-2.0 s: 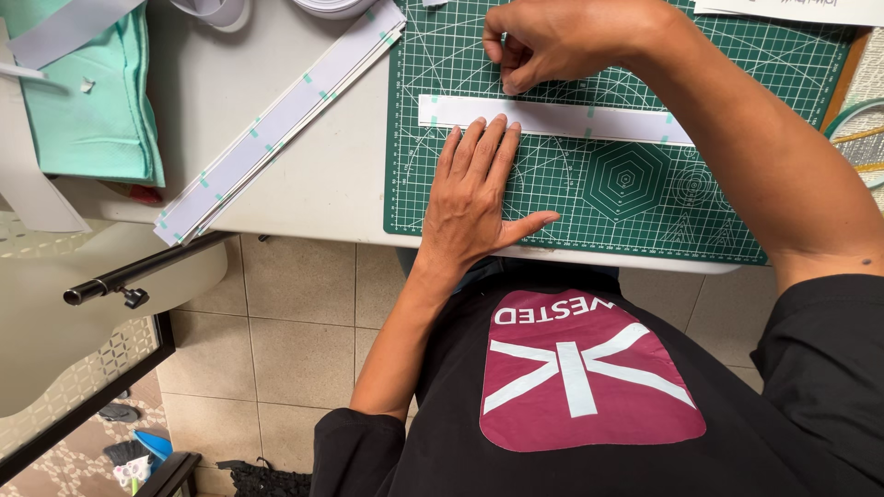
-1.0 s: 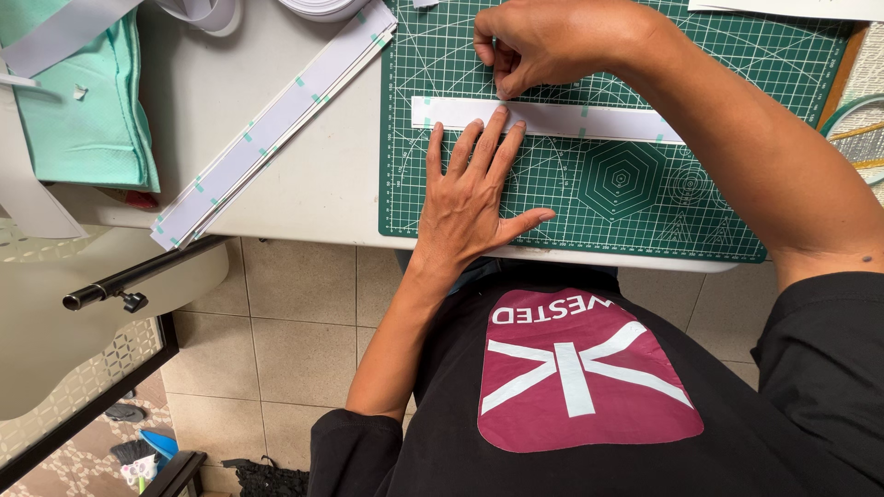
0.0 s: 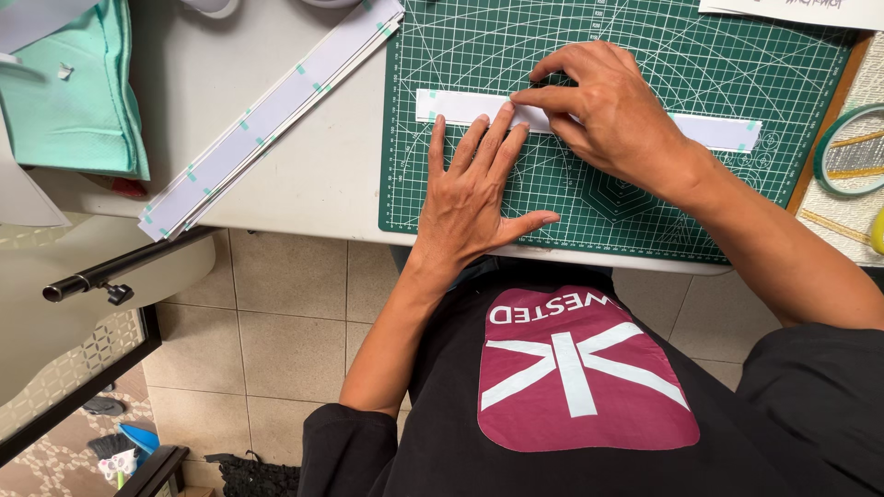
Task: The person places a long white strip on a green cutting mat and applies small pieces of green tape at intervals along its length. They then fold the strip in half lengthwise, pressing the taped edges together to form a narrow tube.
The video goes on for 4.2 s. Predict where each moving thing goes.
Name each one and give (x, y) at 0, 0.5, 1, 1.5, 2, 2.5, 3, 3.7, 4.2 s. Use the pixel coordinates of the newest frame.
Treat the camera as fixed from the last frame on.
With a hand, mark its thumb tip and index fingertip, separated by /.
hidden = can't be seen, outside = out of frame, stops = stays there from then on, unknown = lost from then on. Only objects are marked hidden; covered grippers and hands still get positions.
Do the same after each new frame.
left hand: (561, 227)/(522, 126) (561, 232)/(521, 129) (562, 230)/(520, 134) (561, 228)/(518, 132) (562, 227)/(517, 132) (559, 226)/(516, 133) (552, 220)/(509, 125) (502, 214)/(488, 117) (526, 223)/(495, 119)
right hand: (538, 118)/(519, 102) (535, 124)/(518, 107) (532, 117)/(517, 109) (535, 118)/(518, 110) (538, 117)/(517, 108) (533, 118)/(516, 109) (526, 141)/(512, 117) (528, 127)/(508, 97) (519, 130)/(531, 113)

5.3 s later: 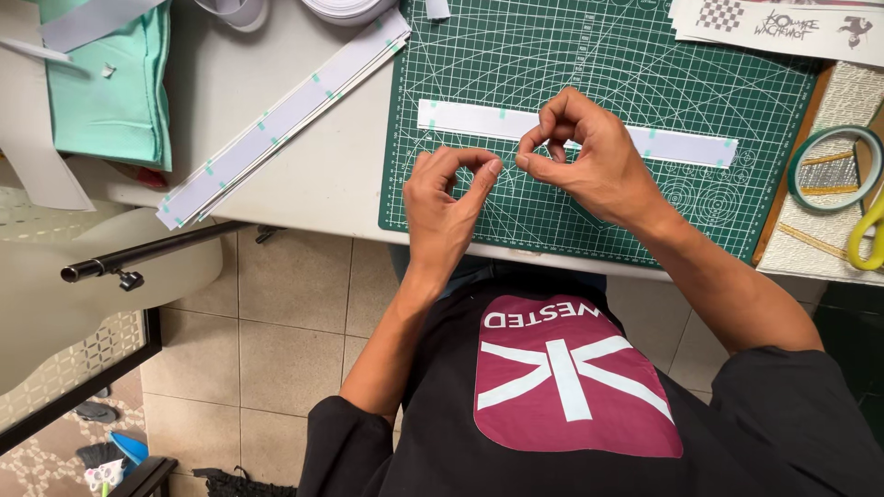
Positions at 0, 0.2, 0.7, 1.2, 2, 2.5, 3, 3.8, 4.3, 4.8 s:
left hand: (501, 162)/(496, 160) (502, 168)/(496, 168) (475, 170)/(496, 154) (475, 169)/(504, 150) (468, 168)/(504, 150) (461, 169)/(505, 150) (460, 171)/(505, 152) (479, 166)/(501, 148) (490, 124)/(488, 117) (492, 124)/(489, 120)
right hand: (521, 158)/(545, 138) (521, 159)/(542, 142) (517, 117)/(518, 100) (505, 119)/(512, 99) (504, 116)/(507, 94) (506, 115)/(509, 93) (502, 119)/(506, 93) (498, 119)/(506, 97) (500, 125)/(513, 101) (498, 122)/(506, 110)

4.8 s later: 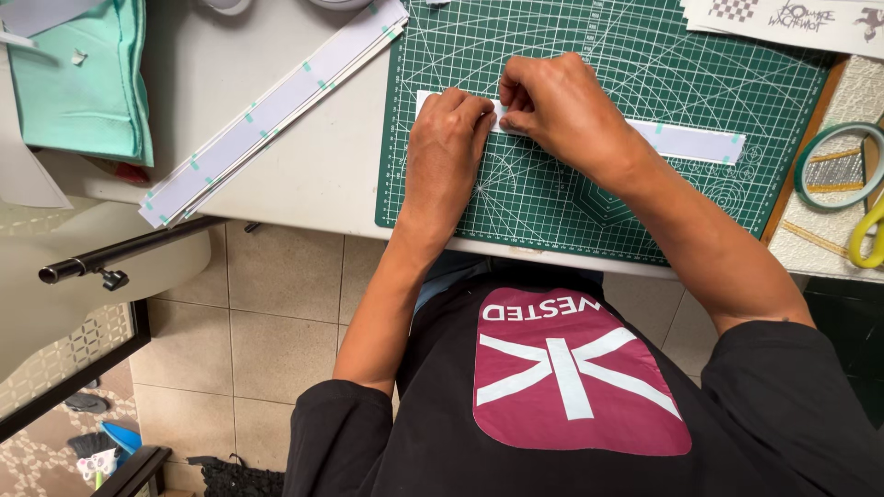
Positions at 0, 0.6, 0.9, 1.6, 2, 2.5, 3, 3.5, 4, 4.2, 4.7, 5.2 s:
right hand: (498, 114)/(507, 101) (507, 119)/(509, 111) (504, 122)/(510, 115) (504, 120)/(516, 116) (503, 120)/(513, 115) (502, 124)/(514, 117) (505, 124)/(515, 117) (502, 125)/(516, 118) (506, 122)/(515, 118) (507, 120)/(519, 119) (507, 122)/(518, 117) (527, 156)/(508, 128)

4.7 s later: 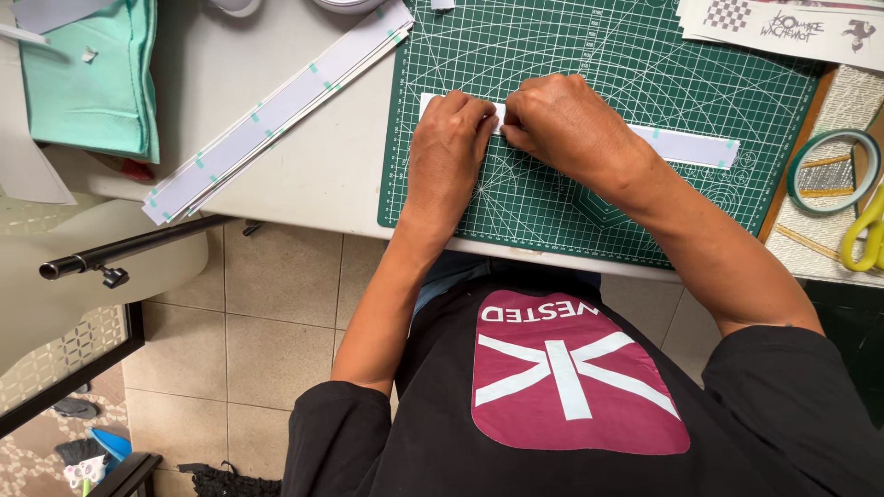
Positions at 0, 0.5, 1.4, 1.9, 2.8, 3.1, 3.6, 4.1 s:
left hand: (491, 118)/(489, 113) (493, 118)/(490, 113) (480, 117)/(476, 114) (585, 162)/(584, 140) (617, 192)/(618, 148) (620, 192)/(621, 149) (623, 190)/(625, 149) (639, 198)/(642, 180)
right hand: (507, 126)/(518, 121) (527, 159)/(509, 131) (584, 193)/(578, 166) (718, 168)/(731, 134) (695, 165)/(736, 118) (703, 161)/(751, 109) (703, 158)/(792, 85) (726, 154)/(814, 77)

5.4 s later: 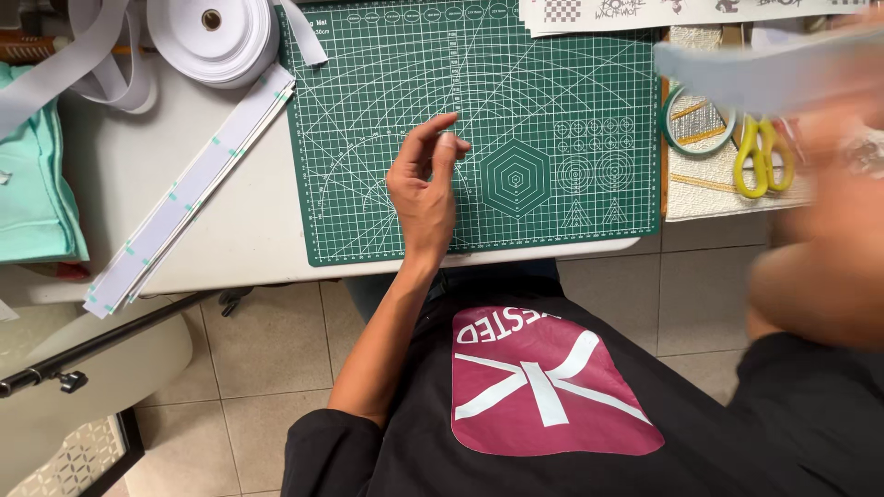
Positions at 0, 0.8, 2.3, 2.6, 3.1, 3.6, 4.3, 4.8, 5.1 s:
long white strip with green tape tabs: hidden (452, 168) (502, 143) (511, 128) (517, 143) (410, 175) (402, 161) stops
left hand: (447, 138)/(451, 118) (329, 240)/(350, 235) (468, 154)/(471, 123) (469, 124)/(473, 94) (462, 160)/(476, 144) (358, 222)/(363, 193) (517, 152)/(532, 148) (533, 151)/(540, 144) (536, 151)/(543, 145)

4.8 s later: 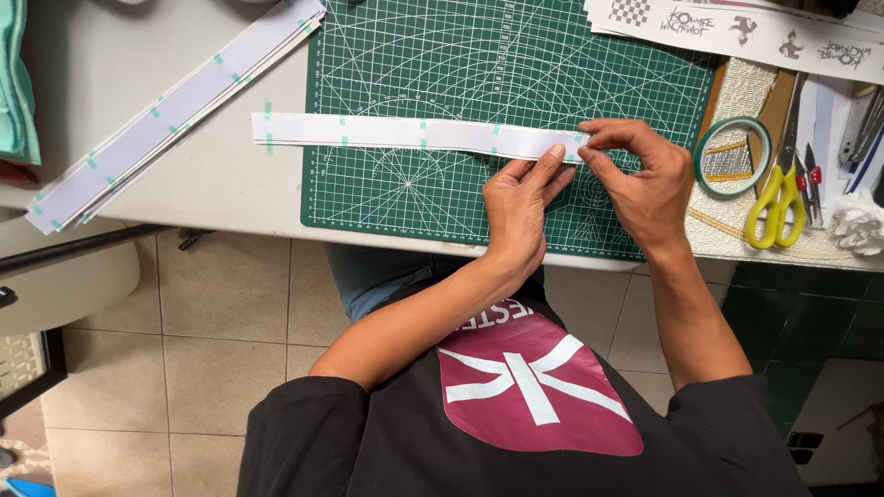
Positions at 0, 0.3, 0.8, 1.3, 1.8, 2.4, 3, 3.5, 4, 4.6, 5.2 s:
long white strip with green tape tabs: (423, 133) (424, 132) (425, 134) (427, 133) (429, 132) (429, 130) (440, 130) stops
left hand: (555, 153)/(562, 147) (557, 153)/(564, 148) (560, 155)/(568, 149) (562, 157)/(571, 151) (563, 158)/(572, 151) (560, 156)/(569, 151) (573, 134)/(573, 107) (586, 139)/(584, 130) (591, 137)/(583, 133) (590, 141)/(586, 134) (591, 148)/(582, 144)
right hand: (584, 146)/(593, 133) (583, 145)/(586, 127) (585, 144)/(588, 128) (586, 147)/(586, 132) (587, 145)/(585, 140) (589, 155)/(592, 119) (592, 153)/(605, 104) (618, 133)/(627, 115) (591, 162)/(604, 143) (593, 159)/(604, 150) (613, 156)/(600, 155)

